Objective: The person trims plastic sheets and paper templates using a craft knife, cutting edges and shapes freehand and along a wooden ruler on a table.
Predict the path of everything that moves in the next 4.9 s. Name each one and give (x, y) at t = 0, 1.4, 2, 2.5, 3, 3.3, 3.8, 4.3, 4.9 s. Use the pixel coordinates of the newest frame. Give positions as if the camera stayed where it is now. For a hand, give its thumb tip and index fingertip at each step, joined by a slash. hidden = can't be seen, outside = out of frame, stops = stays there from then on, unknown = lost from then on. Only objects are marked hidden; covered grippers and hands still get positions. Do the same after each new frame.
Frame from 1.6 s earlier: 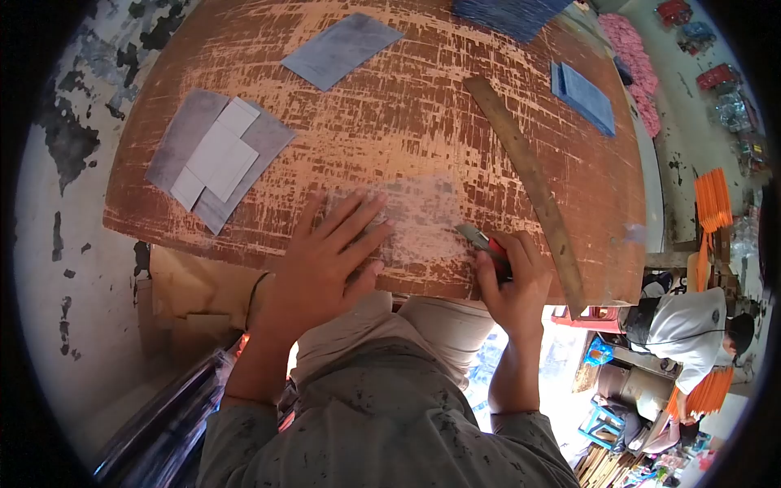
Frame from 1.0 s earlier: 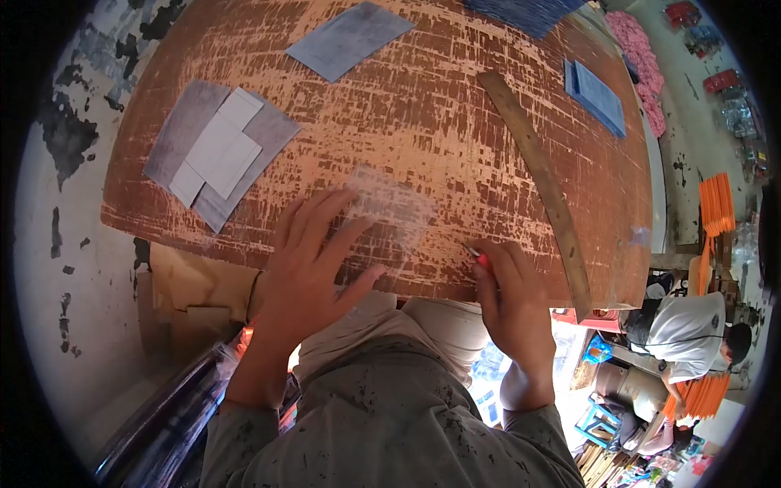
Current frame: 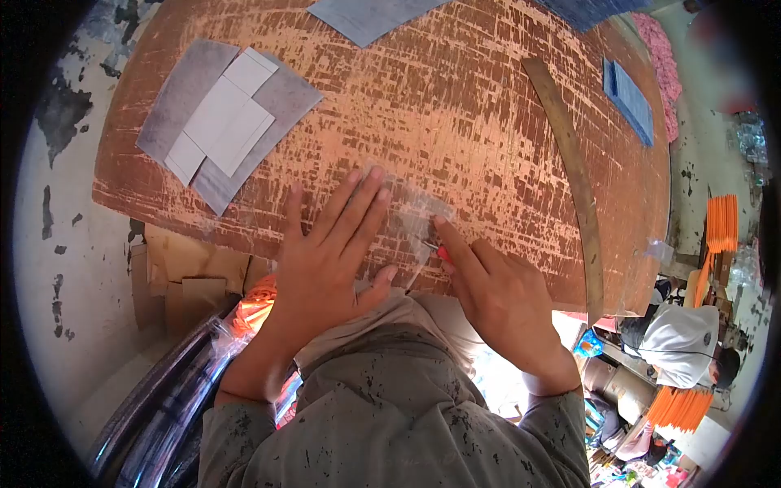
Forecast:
red craft knife: (442, 253) (448, 255) (463, 265) (473, 269) (511, 267) (513, 266) (459, 257) (454, 248) (453, 249)
clear plastic sheet: (384, 226) (388, 228) (389, 228) (383, 228) (388, 226) (371, 240) (370, 221) (369, 215) (372, 214)
left hand: (385, 268)/(380, 194) (387, 259)/(381, 184) (384, 256)/(381, 182) (385, 255)/(377, 180) (385, 252)/(403, 211) (385, 265)/(408, 220) (393, 260)/(410, 185) (400, 263)/(402, 186) (403, 264)/(407, 182)
right hand: (452, 271)/(443, 220) (470, 286)/(450, 227) (481, 291)/(467, 239) (484, 290)/(475, 246) (510, 280)/(511, 238) (509, 277)/(511, 239) (470, 277)/(458, 230) (461, 263)/(443, 217) (464, 263)/(444, 219)

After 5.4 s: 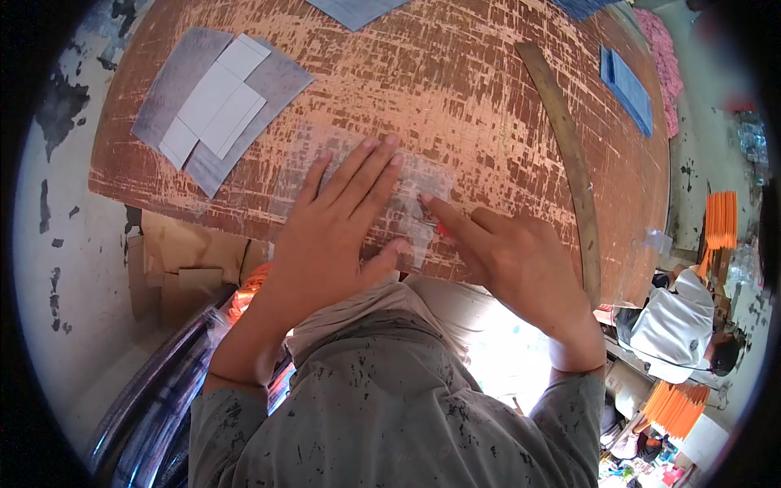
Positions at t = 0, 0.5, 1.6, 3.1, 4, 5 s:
red craft knife: (441, 229) (451, 232) (478, 244) (527, 243) (455, 309) (513, 304)
clear plastic sheet: (364, 193) (366, 194) (363, 197) (361, 210) (371, 207) (373, 203)
clear plastic sheet: hidden hidden hidden hidden (425, 259) (423, 282)
left hand: (393, 243)/(395, 161) (393, 245)/(395, 159) (390, 243)/(397, 158) (403, 254)/(380, 169) (339, 240)/(339, 185) (430, 284)/(433, 281)
right hand: (459, 246)/(433, 200) (468, 251)/(444, 206) (493, 262)/(472, 216) (517, 251)/(519, 217) (448, 302)/(446, 268) (501, 313)/(485, 301)

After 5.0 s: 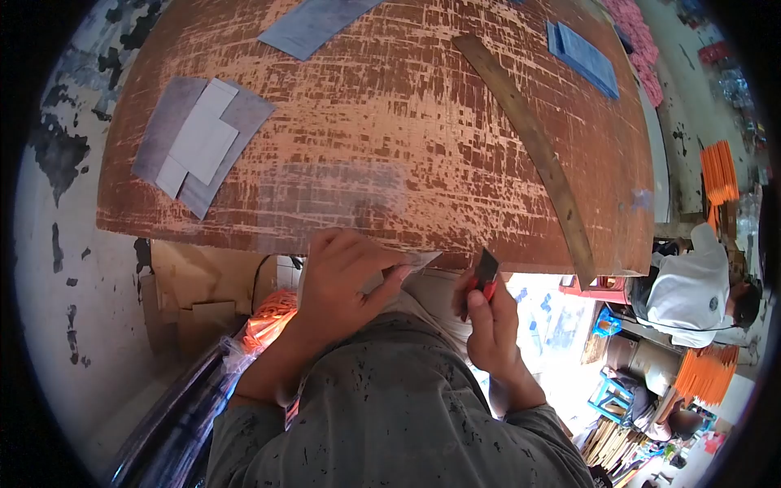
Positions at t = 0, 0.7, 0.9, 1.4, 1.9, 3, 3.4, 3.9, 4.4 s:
red craft knife: (486, 281) (445, 288) stops
clear plastic sheet: (388, 268) (412, 264) (413, 264) (414, 269) stops
left hand: (397, 270)/(397, 265) (418, 261)/(402, 266) (419, 262)/(401, 270) (420, 257)/(415, 256) (413, 278)/(418, 273) (424, 270)/(428, 267) stops
right hand: (473, 290)/(457, 282) (426, 293)/(438, 271) (426, 294)/(438, 274) (429, 293)/(435, 282) (432, 291)/(434, 283) (437, 291)/(425, 287) (448, 295)/(427, 299) (452, 297)/(427, 301) (446, 294)/(424, 296)

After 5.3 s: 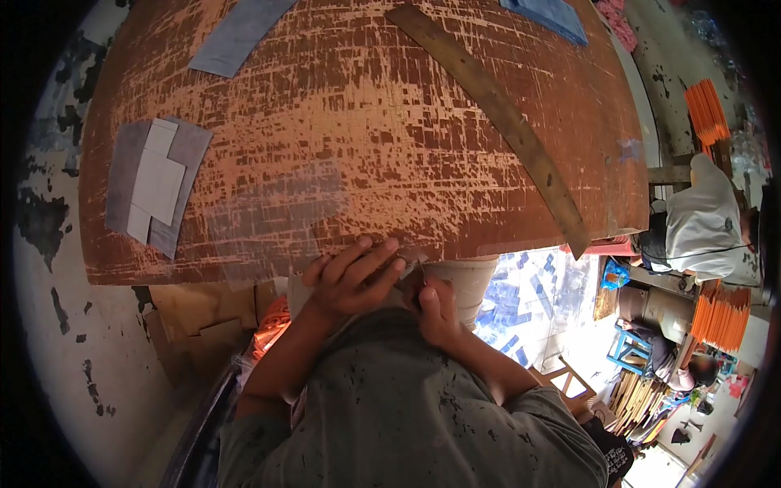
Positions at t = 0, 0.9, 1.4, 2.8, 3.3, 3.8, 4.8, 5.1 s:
red craft knife: (423, 278) (423, 277) (422, 278) (421, 280) (419, 285) (427, 302) (425, 291) (430, 294)
right hand: (420, 289)/(407, 291) (422, 286)/(408, 294) (419, 285)/(408, 292) (412, 290)/(411, 295) (401, 296)/(417, 294) (402, 313)/(424, 294) (407, 299)/(422, 293) (413, 305)/(429, 298)

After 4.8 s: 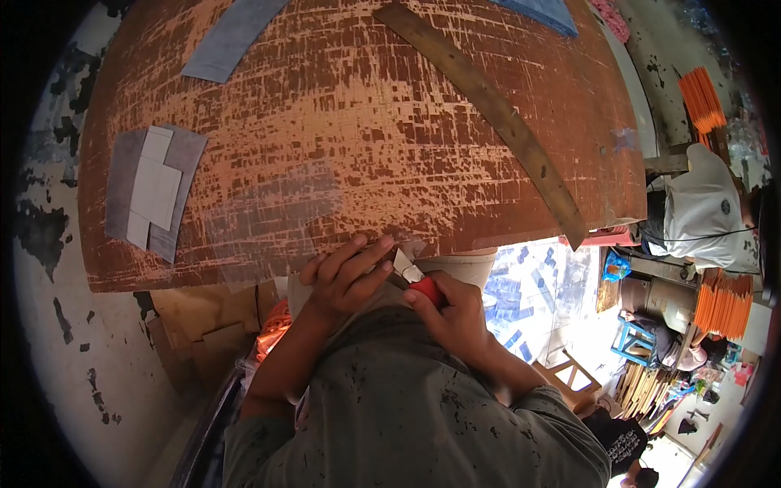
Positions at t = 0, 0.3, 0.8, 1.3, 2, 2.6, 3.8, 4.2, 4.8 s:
red craft knife: (422, 287) (428, 290) (454, 291) (467, 312) (468, 316) (466, 303) (434, 335) (436, 341) (424, 340)
clear plastic sheet: (372, 268) (371, 268) (363, 278) (354, 283) (351, 283) (349, 281) (349, 300) (371, 302) (364, 312)
left hand: (387, 261)/(381, 270) (386, 262)/(382, 267) (388, 265)/(385, 266) (398, 283)/(388, 266) (395, 279)/(388, 262) (387, 268)/(369, 274) (338, 296)/(325, 278) (350, 284)/(361, 254) (351, 316)/(368, 288)
right hand: (404, 295)/(419, 289) (411, 302)/(427, 293) (444, 302)/(468, 266) (490, 298)/(487, 273) (443, 350)/(472, 294) (450, 334)/(470, 277) (416, 371)/(426, 317) (420, 380)/(424, 329) (412, 382)/(404, 348)

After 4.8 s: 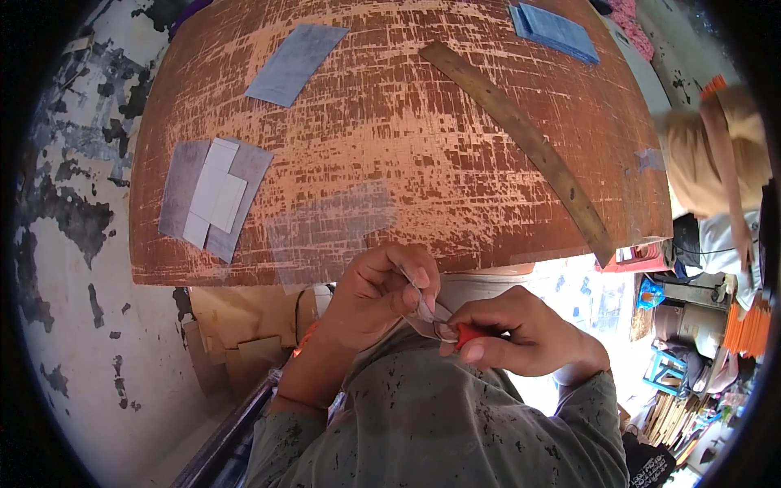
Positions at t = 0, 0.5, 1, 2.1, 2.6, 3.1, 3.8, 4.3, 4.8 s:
red craft knife: (465, 333) (478, 329) (471, 305) (466, 288) (469, 286) (466, 287) (477, 302) (480, 306) (484, 329)
clear plastic sheet: (417, 300) (406, 291) (399, 275) (414, 280) (418, 277) (427, 285) (363, 274) (373, 303) (429, 326)
left hand: (407, 302)/(422, 281) (398, 277)/(415, 261) (390, 270)/(389, 241) (412, 276)/(403, 270) (417, 273)/(406, 267) (430, 284)/(422, 280) (364, 267)/(338, 263) (389, 301)/(363, 297) (435, 331)/(436, 325)
right hand: (453, 367)/(446, 343) (477, 335)/(451, 360) (452, 330)/(467, 285) (465, 307)/(481, 274) (470, 302)/(487, 278) (466, 304)/(480, 276) (463, 323)/(478, 277) (460, 332)/(462, 287) (503, 279)/(444, 357)

